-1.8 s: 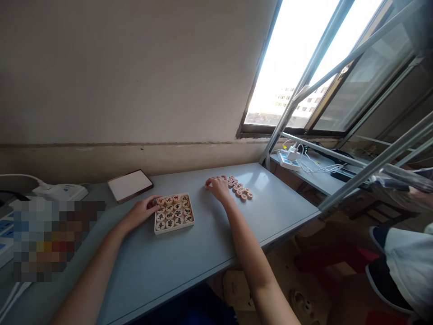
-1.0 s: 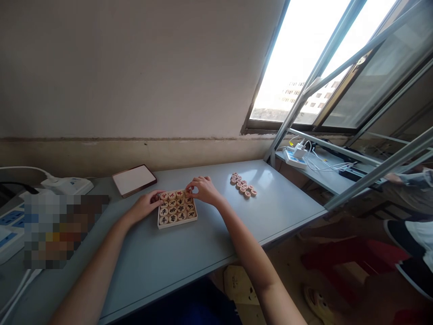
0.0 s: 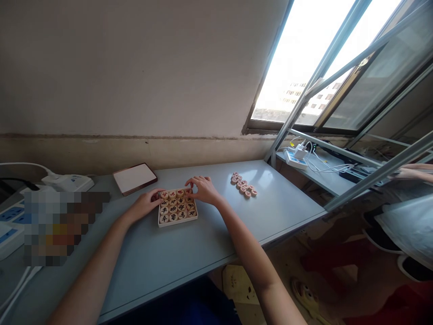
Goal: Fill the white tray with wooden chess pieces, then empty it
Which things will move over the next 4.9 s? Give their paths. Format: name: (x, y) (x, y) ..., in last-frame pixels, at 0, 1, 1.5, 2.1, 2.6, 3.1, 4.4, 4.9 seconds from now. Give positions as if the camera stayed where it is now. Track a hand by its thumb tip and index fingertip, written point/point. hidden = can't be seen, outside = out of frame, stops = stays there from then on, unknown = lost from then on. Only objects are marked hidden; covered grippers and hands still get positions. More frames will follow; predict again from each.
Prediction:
white tray: (177, 207) (177, 207) (180, 207) (185, 198) stops
round wooden chess piece: (188, 191) (188, 192) (194, 185) stops
round wooden chess piece: hidden hidden hidden (211, 185) (229, 226) (217, 210) (172, 192) (172, 192)
round wooden chess piece: hidden hidden hidden hidden hidden hidden (230, 185) (207, 188)
left hand: (167, 198)/(168, 192) (165, 198)/(161, 182) (167, 208)/(155, 220) (171, 199)/(167, 208) (171, 198)/(169, 205) (171, 198)/(168, 205) (173, 195)/(168, 204) (170, 194)/(167, 205)
right hand: (187, 195)/(188, 186) (186, 194)/(185, 182) (236, 182)/(234, 179) (211, 185)/(213, 184) (222, 186)/(223, 174) (216, 211)/(214, 207) (229, 189)/(228, 184) unknown

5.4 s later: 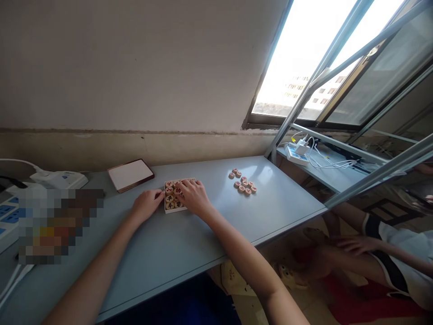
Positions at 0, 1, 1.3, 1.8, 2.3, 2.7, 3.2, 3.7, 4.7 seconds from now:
round wooden chess piece: hidden hidden (232, 176) (229, 178) (185, 186) stops
round wooden chess piece: hidden hidden hidden hidden (238, 175) (238, 175) (238, 175) (233, 176) (193, 186)
right hand: (177, 192)/(179, 188) (180, 192)/(177, 185) (211, 176)/(208, 172) (229, 178)/(227, 177) (188, 190)/(186, 184) (186, 190)/(182, 184) (205, 179)/(201, 173) (227, 179)/(228, 172) (193, 190)/(191, 185)

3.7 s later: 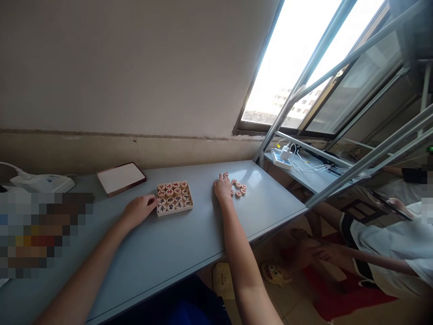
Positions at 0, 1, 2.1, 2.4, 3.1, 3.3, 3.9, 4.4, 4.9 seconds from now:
round wooden chess piece: (224, 179) (185, 188) stops
round wooden chess piece: (225, 174) (225, 174) (225, 174) (225, 174) (223, 177) (216, 177) (161, 197) stops
right hand: (218, 182)/(219, 175) (185, 192)/(183, 188) (185, 192)/(186, 185) (185, 190)/(186, 185) (219, 180)/(220, 177) (215, 181)/(213, 181) (165, 201)/(162, 196) (162, 201)/(159, 196) (225, 181)/(231, 177)

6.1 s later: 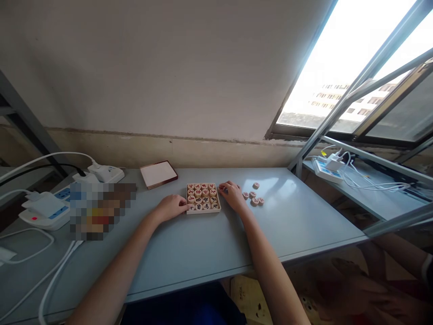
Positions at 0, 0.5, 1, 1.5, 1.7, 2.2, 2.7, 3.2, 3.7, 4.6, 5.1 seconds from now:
round wooden chess piece: (221, 189) (200, 192) (200, 195) stops
round wooden chess piece: hidden (231, 189) (231, 189) (231, 189) (232, 189) (208, 195) stops
round wooden chess piece: (246, 195) (246, 195) (246, 195) (246, 195) (246, 195) (246, 195) (246, 195) (239, 192) (219, 193) (215, 195) (215, 195)
round wooden chess piece: (256, 185) (256, 185) (256, 185) (256, 185) (256, 185) (256, 185) (256, 185) (256, 185) (256, 185) (256, 185) (240, 185)
right hand: (221, 189)/(219, 187) (203, 196)/(201, 191) (199, 201)/(196, 194) (222, 186)/(220, 182) (232, 189)/(229, 188) (206, 200)/(204, 195) (208, 197)/(206, 193) (238, 194)/(235, 191) (219, 194)/(218, 190) (216, 196)/(214, 192) (246, 186)/(252, 181)

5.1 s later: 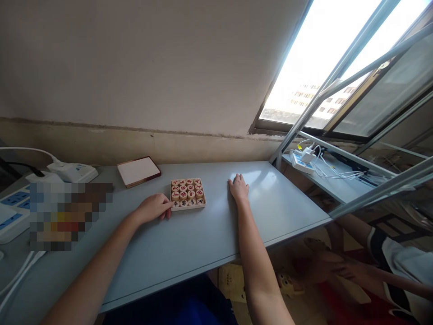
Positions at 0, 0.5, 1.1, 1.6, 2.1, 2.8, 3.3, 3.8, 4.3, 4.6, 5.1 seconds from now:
round wooden chess piece: (225, 179) (212, 180) (194, 188) (177, 196) stops
round wooden chess piece: (239, 194) (239, 194) (239, 194) (239, 194) (239, 194) (227, 194) (219, 194) (208, 190) (186, 197) stops
left hand: (174, 204)/(168, 218) (176, 198)/(170, 214) (175, 199)/(170, 214) (173, 197)/(170, 210) stops
right hand: (231, 180)/(237, 175) (211, 182)/(208, 179) (193, 186)/(190, 181) (178, 200)/(172, 195) (179, 200)/(175, 196) (195, 186)/(195, 188) (219, 198)/(219, 190) (207, 192)/(209, 188) (184, 203)/(185, 195) (186, 198)/(189, 197) (194, 188)/(192, 188)

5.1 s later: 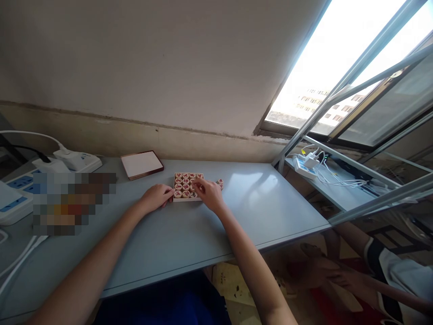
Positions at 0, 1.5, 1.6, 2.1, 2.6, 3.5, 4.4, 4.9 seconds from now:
box lid with white inside: (142, 164) (142, 164) (142, 164) (142, 164) (142, 164) (160, 167) (191, 185) (191, 188)
round wooden chess piece: (221, 182) hidden (218, 183) (203, 191) (202, 192) (205, 193) hidden hidden
left hand: (176, 190)/(170, 202) (176, 190)/(170, 202) (176, 190)/(170, 202) (176, 190)/(170, 202) (176, 188)/(170, 200) (164, 176)/(165, 171) (181, 180)/(175, 171) (181, 185)/(177, 173)
right hand: (196, 185)/(194, 185) (216, 184)/(215, 178) (217, 184)/(215, 181) (203, 196)/(201, 190) (201, 197)/(200, 190) (210, 177)/(206, 175) (204, 182)/(201, 171) (203, 186)/(202, 175)

